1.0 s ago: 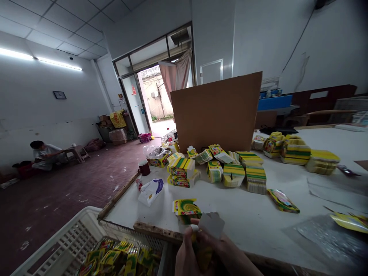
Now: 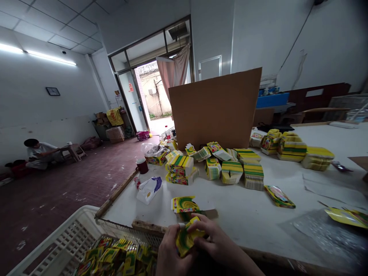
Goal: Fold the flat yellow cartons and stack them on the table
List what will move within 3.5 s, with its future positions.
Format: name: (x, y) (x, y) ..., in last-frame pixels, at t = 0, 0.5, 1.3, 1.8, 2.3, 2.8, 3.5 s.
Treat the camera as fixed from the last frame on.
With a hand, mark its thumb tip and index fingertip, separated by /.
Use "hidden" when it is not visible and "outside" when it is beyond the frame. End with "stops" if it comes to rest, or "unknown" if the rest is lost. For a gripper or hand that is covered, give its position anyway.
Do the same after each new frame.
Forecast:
yellow carton: (185, 204) (185, 204) (186, 200) (161, 245) (178, 228) (189, 238) (191, 229)
left hand: (193, 248)/(186, 230) (190, 245)/(180, 228) (161, 229)/(162, 224) (152, 235)/(167, 233) (173, 228)/(174, 227) (201, 246)/(187, 223) (200, 240)/(186, 219)
right hand: (196, 242)/(188, 233) (190, 237)/(184, 219) (198, 210)/(195, 201) outside/(173, 241) (188, 235)/(190, 237) (193, 234)/(190, 205) (191, 243)/(186, 213)

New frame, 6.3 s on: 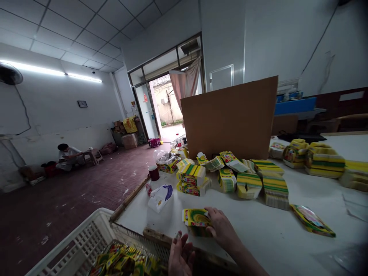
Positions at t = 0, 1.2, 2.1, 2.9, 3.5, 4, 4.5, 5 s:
yellow carton: (197, 217) (178, 252) (200, 242) (204, 252) (204, 253) (181, 239) hidden hidden
left hand: (178, 236)/(178, 232) (166, 244)/(179, 242) (209, 261)/(189, 233) (207, 256)/(196, 237) (214, 268)/(195, 234) (186, 242)/(169, 230) (182, 240)/(168, 231) (188, 242)/(183, 229)
right hand: (212, 228)/(203, 211) (191, 274)/(185, 255) (206, 235)/(199, 219) (207, 260)/(192, 233) (217, 267)/(206, 269) (208, 239)/(201, 215) (210, 224)/(202, 215) (202, 240)/(200, 220)

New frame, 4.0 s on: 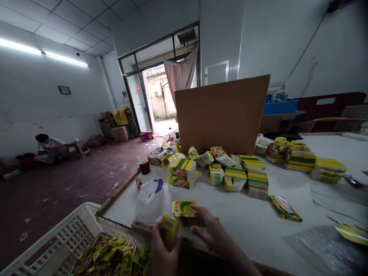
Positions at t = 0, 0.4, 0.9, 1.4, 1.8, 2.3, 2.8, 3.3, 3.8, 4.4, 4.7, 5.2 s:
yellow carton: (185, 208) (185, 208) (181, 213) (165, 243) (174, 226) (193, 243) (194, 241) (190, 247) (192, 262) (202, 247) (193, 235) (192, 236)
left hand: (174, 233)/(157, 222) (170, 231)/(157, 223) (175, 233)/(171, 221) (153, 237)/(169, 231) (167, 230)/(163, 226) (201, 262)/(188, 229) (200, 257)/(192, 232) (198, 262)/(191, 238) (195, 264)/(190, 236) (210, 269)/(195, 232) (195, 257)/(189, 223) (193, 253)/(188, 220)
right hand: (195, 229)/(190, 207) (197, 215)/(191, 207) (189, 231)/(189, 212) (175, 263)/(173, 242) (188, 228)/(186, 233) (197, 236)/(202, 209) (194, 253)/(184, 227) (199, 259)/(189, 246) (196, 273)/outside (205, 222)/(196, 217) (197, 245)/(187, 229) (198, 245)/(194, 216)

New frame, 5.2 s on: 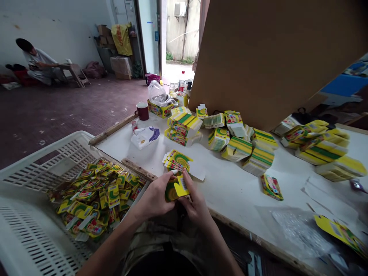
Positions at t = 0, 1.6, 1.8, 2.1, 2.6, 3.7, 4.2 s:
yellow carton: (179, 160) (149, 180) (166, 180) (168, 195) (180, 204) (171, 199) (151, 184)
left hand: (173, 198)/(176, 173) (135, 174)/(152, 174) unknown
right hand: (180, 195)/(184, 173) (155, 207)/(162, 182) (169, 191)/(170, 184) (183, 195)/(174, 194) (179, 193)/(178, 179) (179, 209)/(171, 200) (179, 181)/(184, 165)

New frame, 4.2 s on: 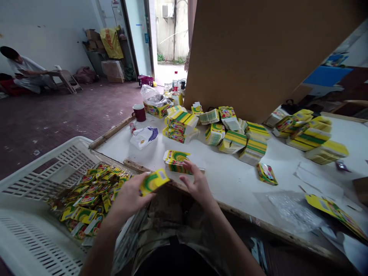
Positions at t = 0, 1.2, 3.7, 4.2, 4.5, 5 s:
yellow carton: (177, 158) (176, 180) (178, 204) (180, 205) (173, 193) (170, 196)
left hand: (154, 194)/(149, 175) (168, 178)/(169, 174) (187, 221)/(182, 190) (188, 222)/(184, 190) (179, 202)/(167, 174) (177, 205)/(172, 182)
right hand: (181, 176)/(185, 160) (183, 184)/(181, 180) unknown

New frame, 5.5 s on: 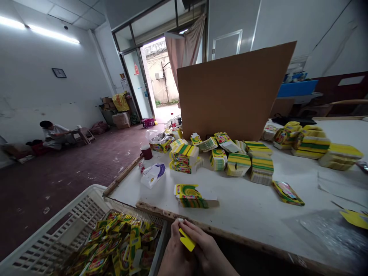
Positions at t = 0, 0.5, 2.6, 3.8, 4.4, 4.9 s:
yellow carton: (188, 191) (188, 191) (163, 234) (181, 232) (185, 236) (183, 230)
left hand: (192, 250)/(185, 223) (191, 258)/(186, 228) (148, 223)/(169, 221) (194, 244)/(177, 214) (190, 251)/(183, 219) (189, 241)/(179, 218)
right hand: (190, 240)/(181, 221) (197, 246)/(189, 243) (171, 266)/(169, 235) (195, 223)/(200, 195) (189, 238)/(182, 211) (193, 239)/(179, 225)

